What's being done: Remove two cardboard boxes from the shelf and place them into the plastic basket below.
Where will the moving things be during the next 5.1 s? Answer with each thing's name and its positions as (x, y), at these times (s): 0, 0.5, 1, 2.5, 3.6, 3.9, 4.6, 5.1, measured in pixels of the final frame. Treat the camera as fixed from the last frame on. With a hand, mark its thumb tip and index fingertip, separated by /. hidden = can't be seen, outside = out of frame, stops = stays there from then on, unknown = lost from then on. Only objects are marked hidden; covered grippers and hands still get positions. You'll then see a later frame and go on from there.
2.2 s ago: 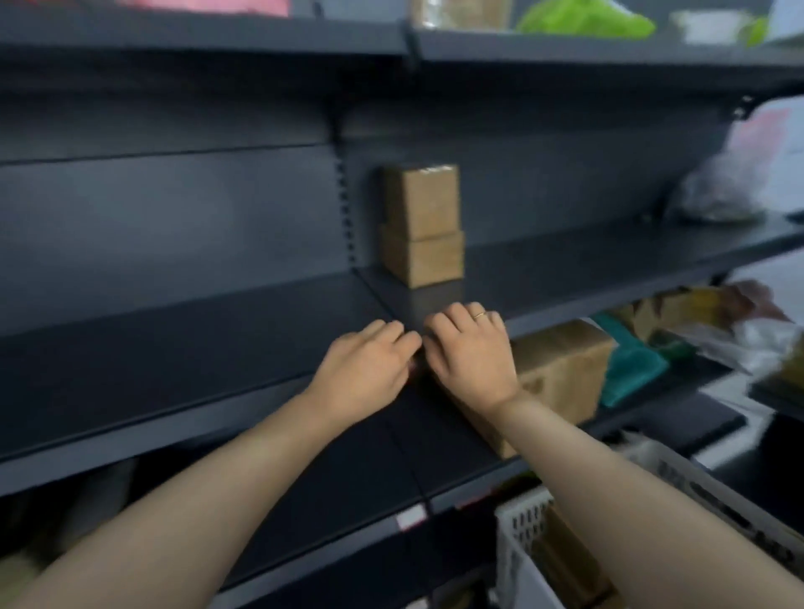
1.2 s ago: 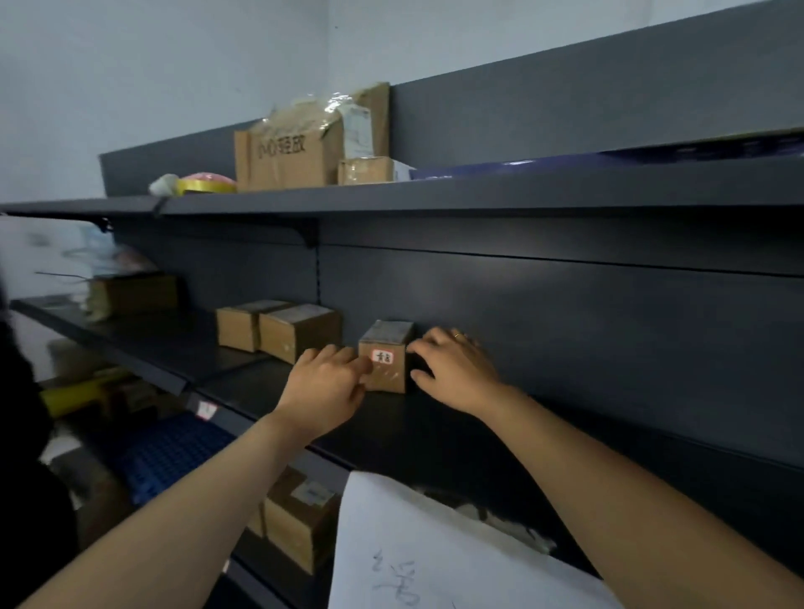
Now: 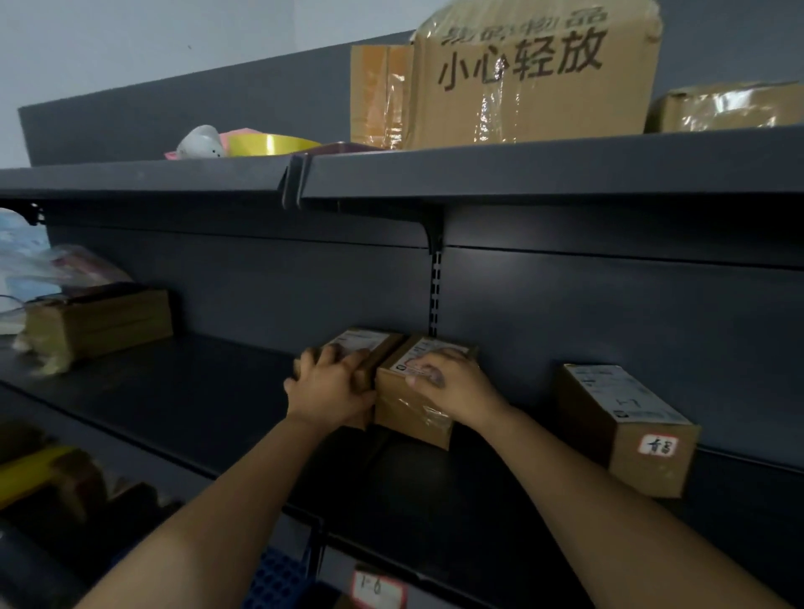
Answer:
brown cardboard box with yellowish-white label: (357, 364) (368, 422) (348, 407) hidden hidden hidden hidden hidden
brown cardboard box with large white label: (425, 390) (455, 432) (453, 422) hidden hidden hidden hidden hidden
left hand: (375, 391)/(366, 341) (391, 407)/(376, 394) (362, 415)/(292, 381) unknown
right hand: (409, 376)/(414, 362) (456, 407)/(487, 356) (463, 421)/(478, 396) unknown

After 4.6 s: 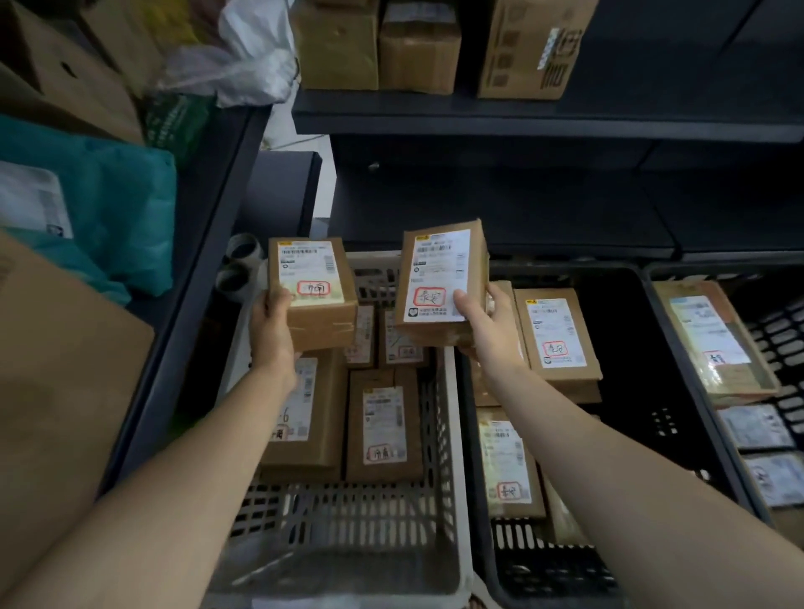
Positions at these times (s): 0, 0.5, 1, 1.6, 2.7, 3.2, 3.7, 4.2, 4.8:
brown cardboard box with yellowish-white label: (312, 291) (333, 302) (341, 301) (318, 321) (317, 318) (317, 318) (317, 318) (317, 318) hidden
brown cardboard box with large white label: (442, 283) (400, 266) (401, 242) (387, 261) (531, 326) (574, 457) (514, 440) (574, 518) hidden
left hand: (286, 290)/(283, 286) (317, 293)/(310, 275) (327, 259)/(325, 257) (314, 334)/(329, 310) (461, 326)/(467, 313) (538, 435)/(543, 405) (509, 441)/(514, 420) (455, 468)/(456, 434) unknown
right hand: (454, 292)/(485, 282) (415, 277)/(439, 255) (411, 247)/(435, 233) (399, 268)/(425, 251) (559, 334)/(566, 319) (596, 460)/(591, 446) (532, 441)/(533, 431) (519, 435)/(502, 393) unknown

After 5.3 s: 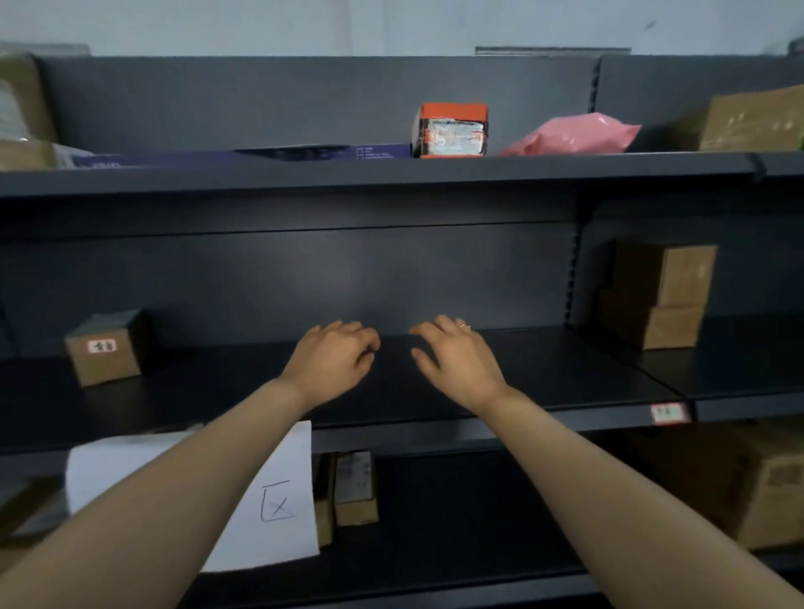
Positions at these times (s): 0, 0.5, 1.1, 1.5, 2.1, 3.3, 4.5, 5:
brown cardboard box with small white label: (663, 272) (663, 272) (668, 262) (608, 278) (533, 326) (560, 328) (664, 325) outside
brown cardboard box with large white label: (651, 320) (651, 320) (651, 320) (651, 320) (651, 320) (626, 282) (752, 329) outside
left hand: (371, 348)/(377, 341) (533, 326)/(537, 319) (634, 287)/(627, 270) (584, 246)/(571, 267) (516, 284)/(501, 304) (567, 294)/(586, 295) (682, 328)/(646, 300) outside
right hand: (415, 345)/(411, 325) (584, 319)/(582, 295) (645, 270)/(706, 229) (627, 309)/(646, 256) (565, 330)/(570, 292) (622, 326)/(665, 279) (785, 336)/(777, 334) outside

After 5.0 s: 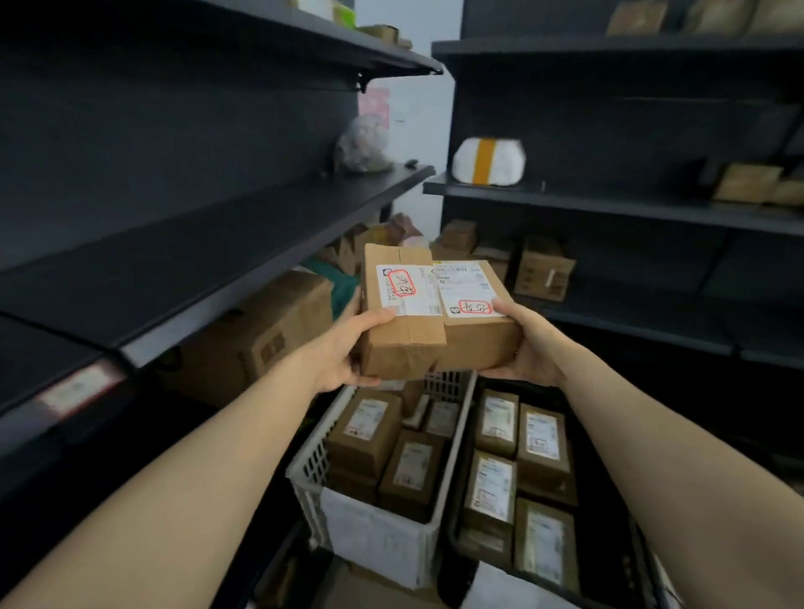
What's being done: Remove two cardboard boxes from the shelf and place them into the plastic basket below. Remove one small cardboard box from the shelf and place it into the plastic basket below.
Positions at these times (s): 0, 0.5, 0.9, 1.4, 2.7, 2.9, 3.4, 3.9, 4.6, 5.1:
brown cardboard box with small white label: (402, 311) (439, 358) (421, 373) (437, 404) (441, 401) (435, 399) stops
brown cardboard box with large white label: (474, 314) (493, 353) (493, 372) (486, 392) (502, 404) (525, 413) (564, 507) (533, 520) stops
left hand: (396, 312)/(376, 290) (447, 346)/(430, 335) (425, 356)/(414, 358) (435, 385)/(424, 385) (451, 405)/(455, 405) (480, 389)/(483, 386) (534, 462)/(539, 454) (518, 508)/(523, 478) (503, 449)/(505, 441) (332, 411)/(326, 402)
right hand: (486, 305)/(484, 314) (502, 357)/(517, 345) (498, 366)/(514, 369) (489, 385)/(500, 394) (509, 399)/(512, 402) (533, 406)/(539, 406) (585, 495)/(594, 493) (555, 517)/(555, 514) (536, 453)/(537, 439) (374, 396)/(364, 373)

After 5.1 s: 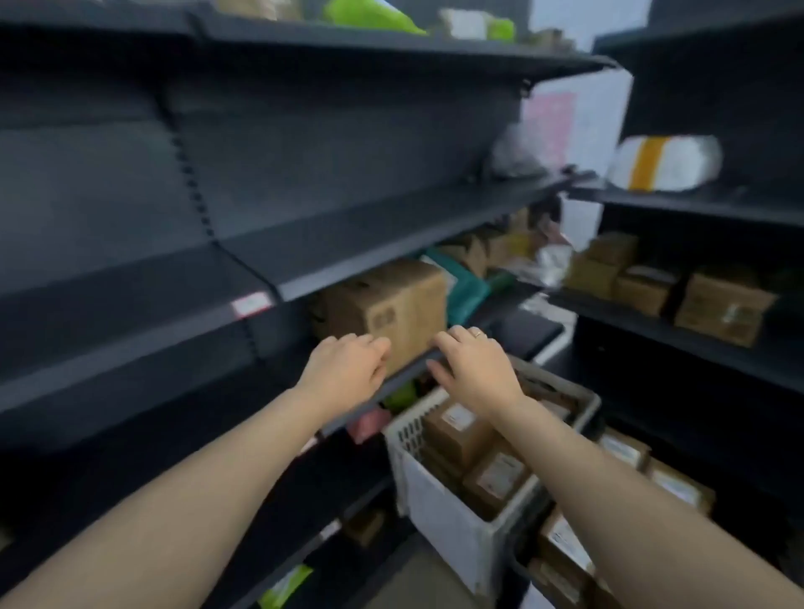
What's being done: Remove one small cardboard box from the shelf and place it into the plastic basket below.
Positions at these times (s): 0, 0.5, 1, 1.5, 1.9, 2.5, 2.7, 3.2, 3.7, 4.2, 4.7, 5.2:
left hand: (389, 359)/(388, 353) outside unknown
right hand: (427, 359)/(428, 341) outside outside outside outside outside outside outside outside outside outside outside

